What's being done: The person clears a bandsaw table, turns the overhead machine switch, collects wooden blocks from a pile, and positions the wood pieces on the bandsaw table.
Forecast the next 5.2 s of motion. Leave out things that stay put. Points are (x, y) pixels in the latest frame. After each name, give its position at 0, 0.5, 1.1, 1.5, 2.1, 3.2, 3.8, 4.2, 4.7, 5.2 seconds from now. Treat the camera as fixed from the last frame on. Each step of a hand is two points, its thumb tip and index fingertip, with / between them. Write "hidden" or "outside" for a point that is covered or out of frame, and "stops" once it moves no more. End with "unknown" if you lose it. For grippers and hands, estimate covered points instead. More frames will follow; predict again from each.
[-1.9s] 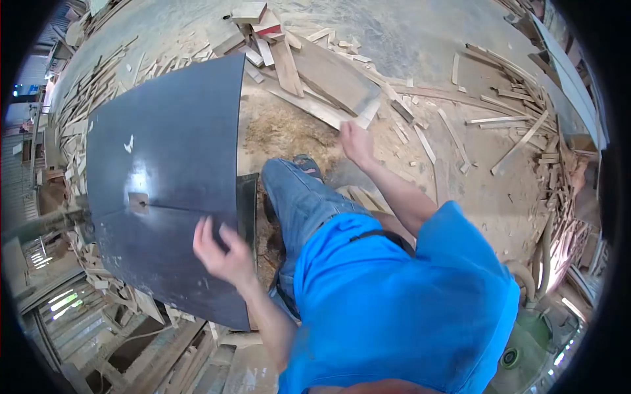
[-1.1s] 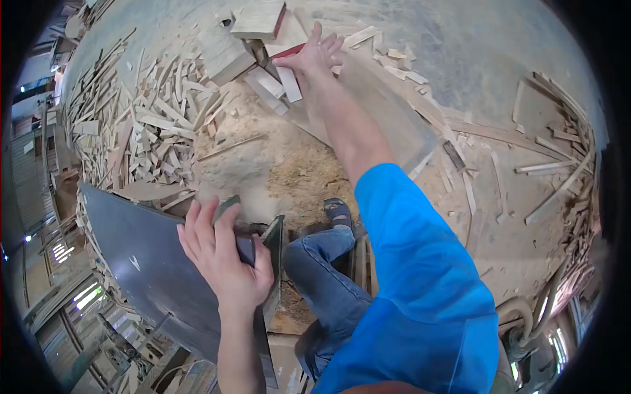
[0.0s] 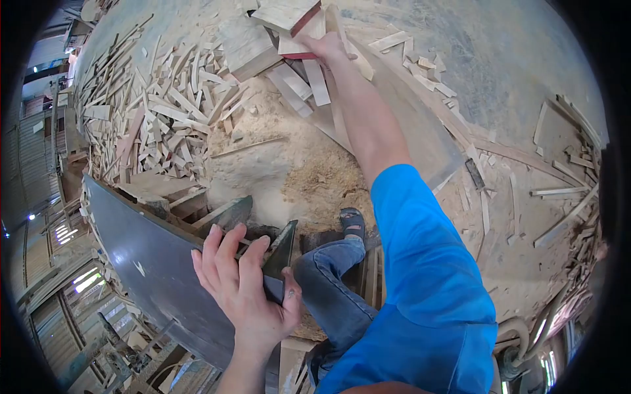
square wooden block with pencil marks: (288, 15) (287, 14) (317, 56) (401, 204) (416, 373) outside outside outside outside outside
wooden block with bright red end: (299, 41) (296, 43) (331, 94) (400, 226) (400, 327) outside outside (201, 378) (165, 347) (160, 344)
curved pointed wooden piece: (353, 54) (338, 33) (360, 66) (403, 97) (426, 225) outside (223, 385) (178, 367) (147, 337) (176, 325)
left hand: (284, 278)/(264, 242) (281, 279)/(262, 245) (283, 278)/(261, 244) (309, 284)/(276, 267) (404, 339)/(413, 322) (272, 382)/(240, 382) (259, 391)/outside outside stops
right hand: (295, 38)/(330, 32) (289, 43)/(308, 41) (329, 99)/(332, 97) (392, 247)/(398, 208) (389, 344)/(399, 311) outside outside (207, 387)/(207, 374) (178, 353)/(158, 337) (173, 344)/(156, 340)

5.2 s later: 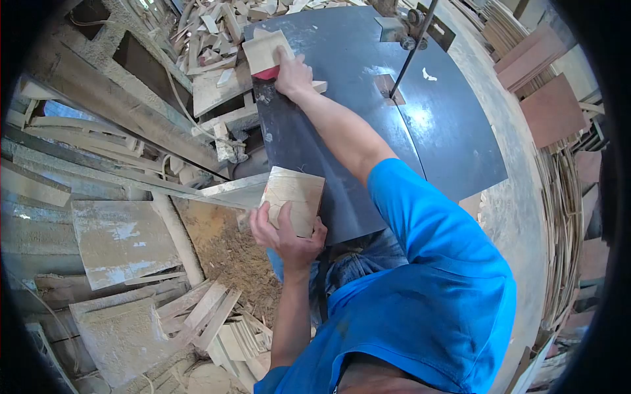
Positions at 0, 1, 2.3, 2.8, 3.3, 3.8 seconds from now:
square wooden block with pencil marks: (293, 200) (292, 199) (295, 193) (293, 169) stops
wooden block with bright red end: (267, 55) (255, 86) (268, 63) stops
curved pointed wooden piece: (308, 85) (306, 47) stops
left hand: (316, 220)/(288, 205) (316, 217)/(289, 201) (314, 214)/(288, 199) (446, 203)/(452, 183) (501, 180)/(504, 162) (508, 185)/(498, 163)
right hand: (281, 76)/(282, 51) (259, 81)/(261, 88) (359, 229)/(362, 228) (464, 272)/(453, 272) (466, 178)/(463, 183) (481, 130)/(484, 150)

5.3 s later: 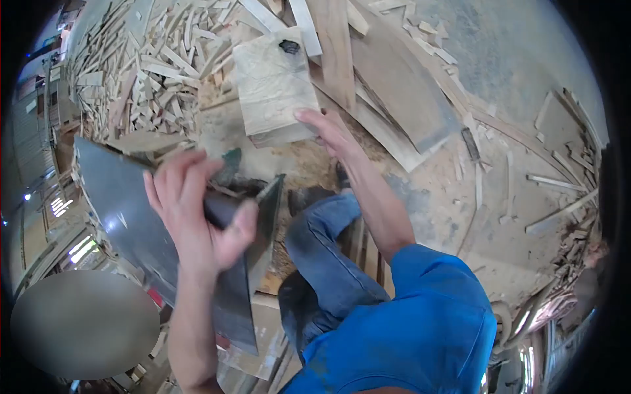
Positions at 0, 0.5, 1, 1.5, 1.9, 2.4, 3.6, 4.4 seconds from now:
square wooden block with pencil marks: (211, 336) (211, 336) (211, 336) (211, 336) (211, 336) (211, 336) (225, 343) (231, 340)
large wooden block with black knot: (276, 86) (418, 246) (260, 371) (173, 353) (138, 300) (149, 316) stops
left hand: (256, 203)/(215, 167) (327, 284)/(291, 254) (285, 392)/(271, 370) (179, 362)/(175, 349) (144, 310)/(146, 301) (197, 343)/(189, 337) (242, 356)/(216, 349) (252, 349)/(230, 347)
right hand: (299, 113)/(300, 115) (419, 307)/(430, 264) (313, 388)/(298, 359) (228, 344)/(211, 338) (225, 337)/(212, 331) (226, 341)/(206, 334) outside outside

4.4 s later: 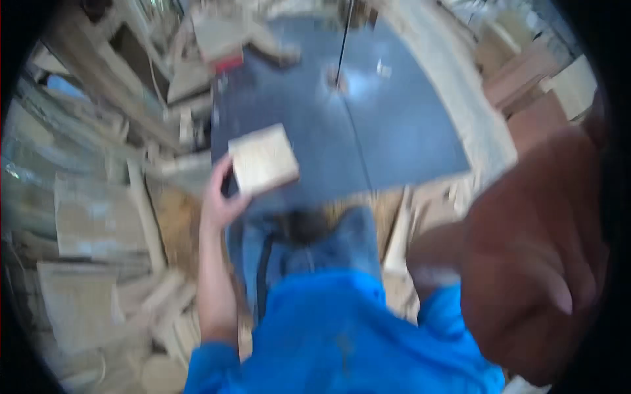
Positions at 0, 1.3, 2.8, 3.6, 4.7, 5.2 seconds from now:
square wooden block with pencil marks: (263, 160) (279, 162) (320, 136) stops
left hand: (249, 195)/(232, 160) (254, 193)/(248, 165) (275, 142)/(275, 133) (274, 139)/(274, 132) (275, 139)/(274, 133) (201, 84)/(202, 83)
right hand: (550, 199)/(587, 132) (304, 194)/(317, 148) (355, 167)/(372, 154) (355, 160)/(363, 151) stops

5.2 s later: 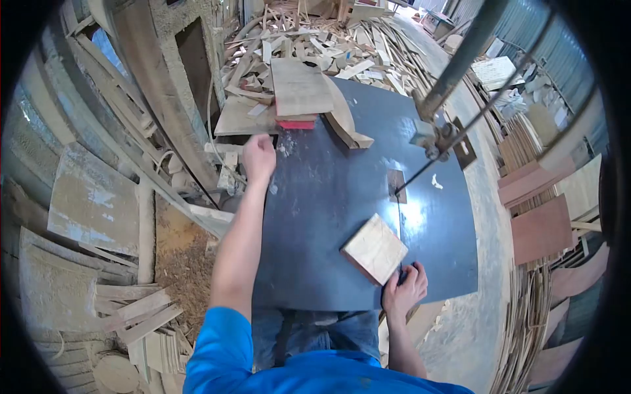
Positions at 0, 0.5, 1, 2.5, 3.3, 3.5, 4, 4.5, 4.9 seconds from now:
small white wax-like bar: (257, 110) (253, 141) (248, 180) outside hidden hidden (361, 185) (383, 183) (379, 182)
left hand: (268, 141)/(268, 138) (254, 111)/(252, 112) (244, 181)/(242, 178) outside unknown

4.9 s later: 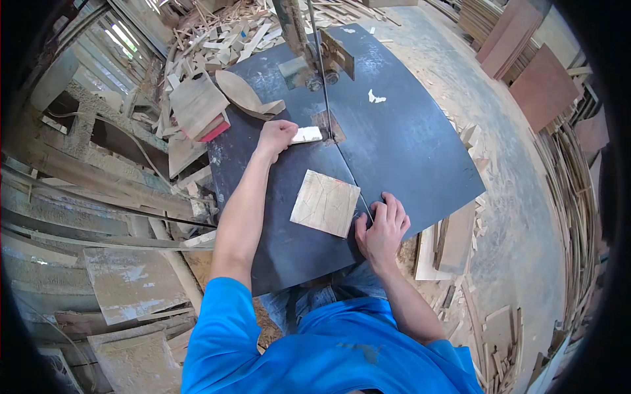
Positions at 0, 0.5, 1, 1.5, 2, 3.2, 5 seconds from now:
small white wax-like bar: (307, 135) (314, 133) (314, 132) (315, 133) (314, 130) (185, 260) hidden
left hand: (296, 131)/(298, 131) (303, 127)/(304, 126) (305, 127)/(305, 127) (305, 128)/(305, 127) (303, 123)/(304, 124) (173, 266)/(174, 262) unknown

